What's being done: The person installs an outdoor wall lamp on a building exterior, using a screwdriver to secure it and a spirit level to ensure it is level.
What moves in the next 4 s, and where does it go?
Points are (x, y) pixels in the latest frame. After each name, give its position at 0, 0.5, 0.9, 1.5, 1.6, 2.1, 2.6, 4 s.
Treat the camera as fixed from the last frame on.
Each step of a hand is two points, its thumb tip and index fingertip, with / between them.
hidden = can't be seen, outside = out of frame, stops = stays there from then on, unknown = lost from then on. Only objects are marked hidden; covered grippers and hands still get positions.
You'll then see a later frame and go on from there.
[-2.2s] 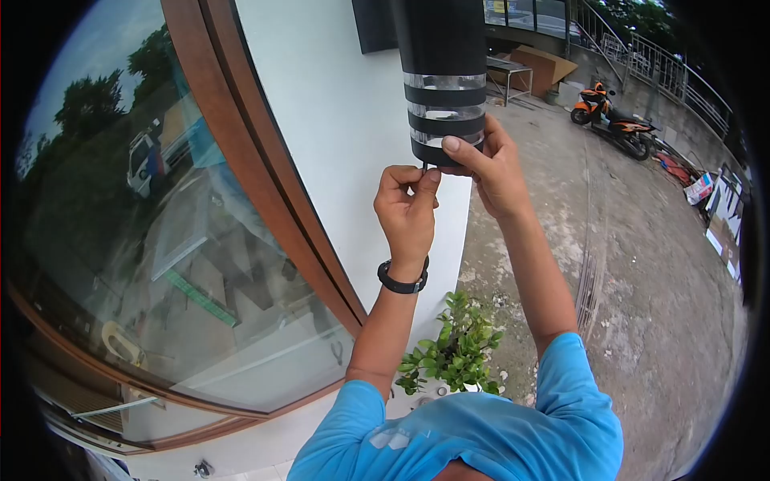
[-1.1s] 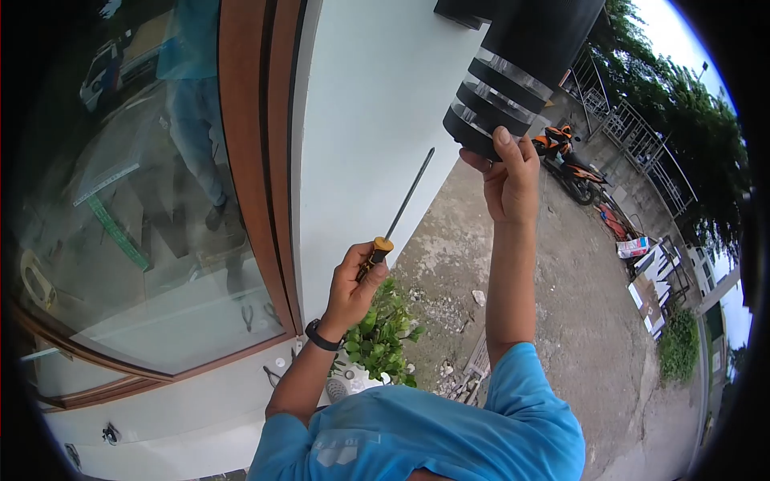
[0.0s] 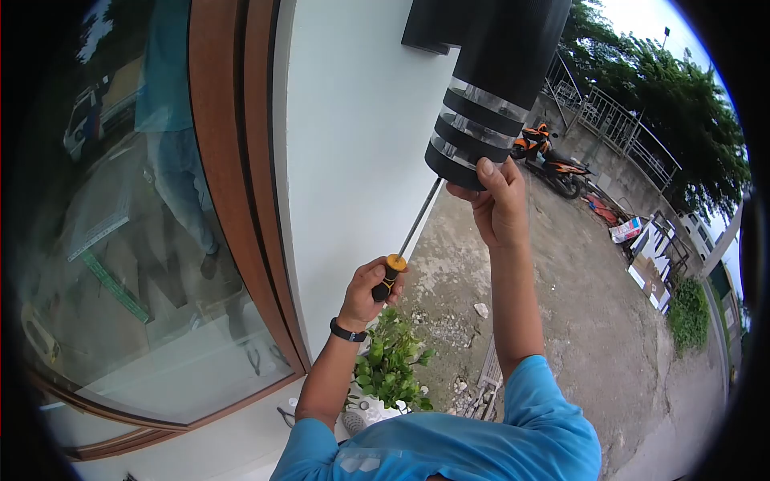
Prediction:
screwdriver with black and yellow handle: (401, 254) (397, 246) (395, 244) (404, 242) (409, 243) (403, 239) (412, 244) (420, 201)
left hand: (381, 269)/(401, 265) (395, 264)/(391, 252) (406, 258)/(394, 247) (418, 253)/(407, 240) (420, 254)/(415, 242) (418, 249)/(410, 237) (413, 244)/(421, 234) (429, 212)/(422, 212)
right hand: (482, 160)/(471, 141) (479, 161)/(471, 138) (495, 164)/(482, 133) (504, 165)/(487, 133) (505, 165)/(486, 134) (505, 169)/(482, 136) (498, 159)/(485, 133) (485, 152)/(476, 136)

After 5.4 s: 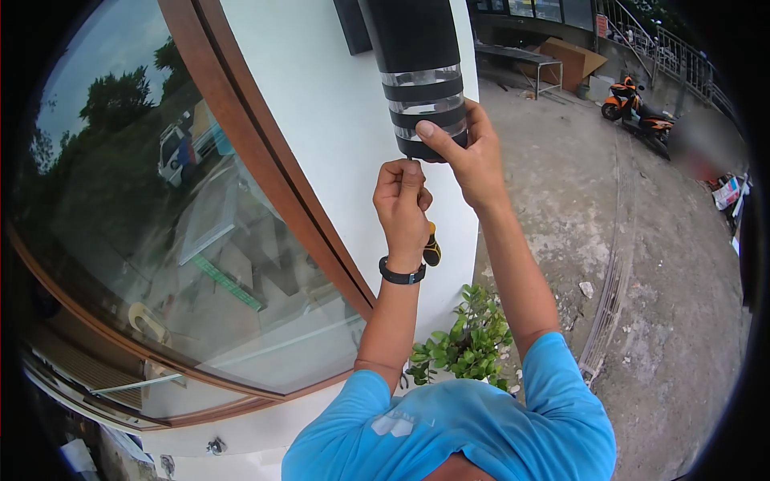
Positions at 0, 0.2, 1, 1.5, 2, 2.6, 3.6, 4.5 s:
screwdriver with black and yellow handle: (428, 227) (432, 233) (417, 326) (409, 363) (495, 454) outside outside outside

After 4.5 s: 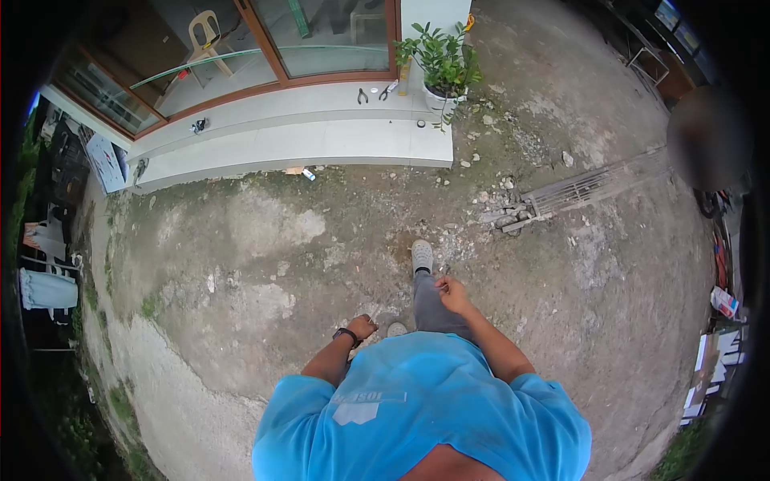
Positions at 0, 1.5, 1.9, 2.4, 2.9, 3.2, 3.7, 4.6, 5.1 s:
screwdriver with black and yellow handle: (363, 329) (353, 71) outside outside outside stops
silver and yellow spirit level: (403, 76) (377, 56) outside outside hidden hidden hidden hidden hidden
left hand: (377, 326)/(369, 325) (359, 68)/(357, 71) outside outside outside stops
right hand: (441, 291)/(438, 286) (379, 50)/(388, 56) outside outside unknown

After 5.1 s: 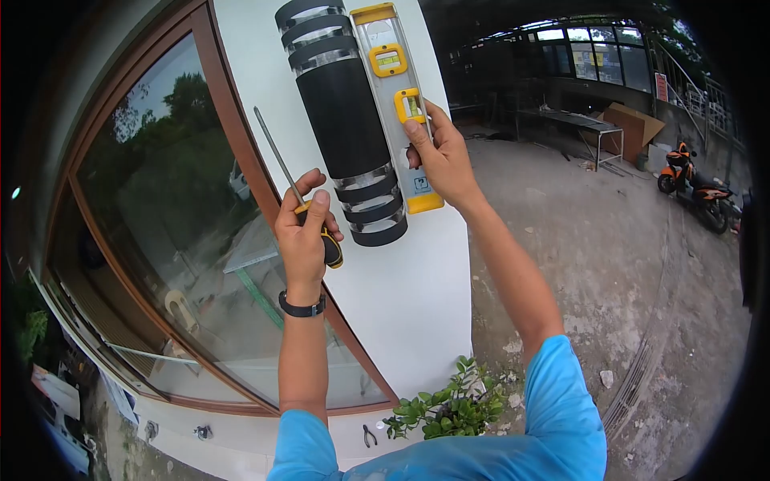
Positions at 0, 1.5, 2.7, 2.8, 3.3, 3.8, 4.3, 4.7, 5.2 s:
screwdriver with black and yellow handle: (301, 201) (384, 468) (234, 263) (226, 230) (238, 120) stops
silver and yellow spirit level: (398, 107) (404, 423) (267, 261) (259, 237) (281, 141) stops
left hand: (323, 191)/(319, 175) (389, 463)/(391, 465) (257, 273)/(250, 255) (247, 237)/(242, 214) (250, 118)/(259, 100) (254, 117)/(264, 99) stops
right hand: (408, 122)/(415, 103) (403, 429)/(404, 424) (276, 313)/(265, 263) (269, 290)/(258, 233) (360, 173)/(381, 121) (355, 174)/(370, 127) stops

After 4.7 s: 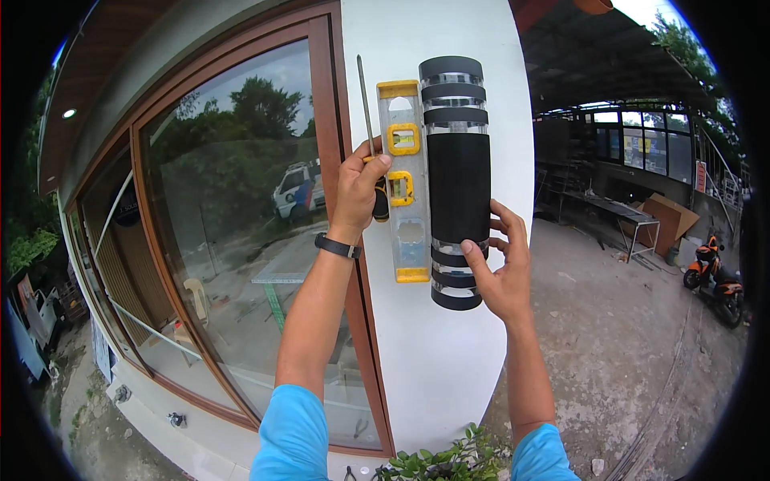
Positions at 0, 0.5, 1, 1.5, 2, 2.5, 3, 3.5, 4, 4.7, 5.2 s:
screwdriver with black and yellow handle: (372, 150) (371, 150) (370, 150) (371, 150) (312, 291) (313, 393) (333, 425) (335, 417) (343, 426) (344, 409) (361, 406)
silver and yellow spirit level: (405, 185) (406, 185) (405, 186) (406, 186) (347, 308) (355, 393) (391, 432) (392, 436) (399, 440) (403, 434) (417, 440)
left hand: (386, 156)/(395, 141) (388, 156)/(395, 140) (387, 158)/(394, 140) (388, 157)/(395, 141) (329, 303)/(332, 275) (322, 407)/(319, 380) (316, 441)/(328, 421) (307, 427)/(328, 412) (320, 439)/(336, 428) (326, 417)/(329, 403) (334, 414)/(338, 407)
right hand: (469, 244)/(493, 204) (468, 244)/(493, 203) (467, 244)/(492, 205) (468, 243)/(493, 204) (348, 339)/(383, 280) (347, 388)/(353, 357) (422, 408)/(383, 395) (412, 416)/(387, 403) (420, 419)/(394, 408) (405, 426)/(402, 407) (418, 433)/(421, 422)

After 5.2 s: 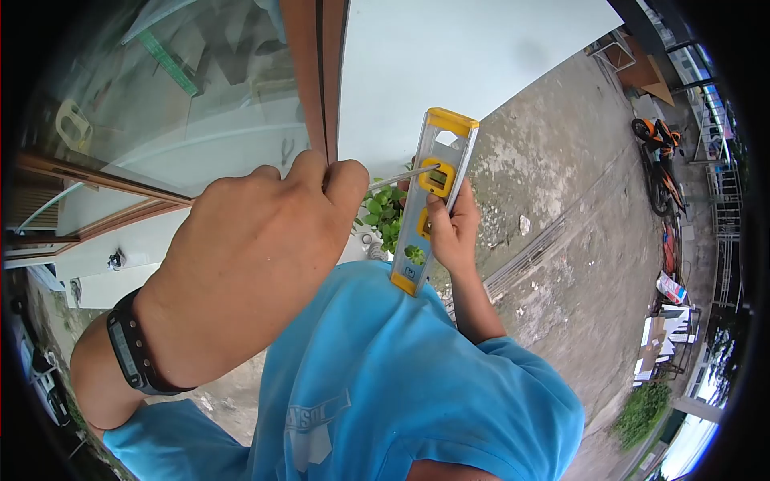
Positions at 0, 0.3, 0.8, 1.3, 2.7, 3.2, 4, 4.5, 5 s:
screwdriver with black and yellow handle: (372, 186) (386, 186) (384, 211) (397, 206) (387, 209) (378, 209) (361, 211) (433, 159) (435, 166)
left hand: (304, 221)/(313, 201) (311, 229)/(332, 193) (320, 242)/(330, 221) (328, 243)/(350, 218) (319, 259)/(328, 240) (313, 252)/(321, 230) (329, 244)/(315, 218) (424, 184)/(426, 152) (421, 187)/(425, 156)
right hand: (432, 197)/(434, 175) (437, 195)/(436, 175) (438, 198)/(441, 181) (438, 196)/(439, 183) (438, 190)/(441, 182) (436, 201)/(442, 184) (441, 197)/(444, 179) (460, 170)/(428, 164) (451, 174)/(423, 167)

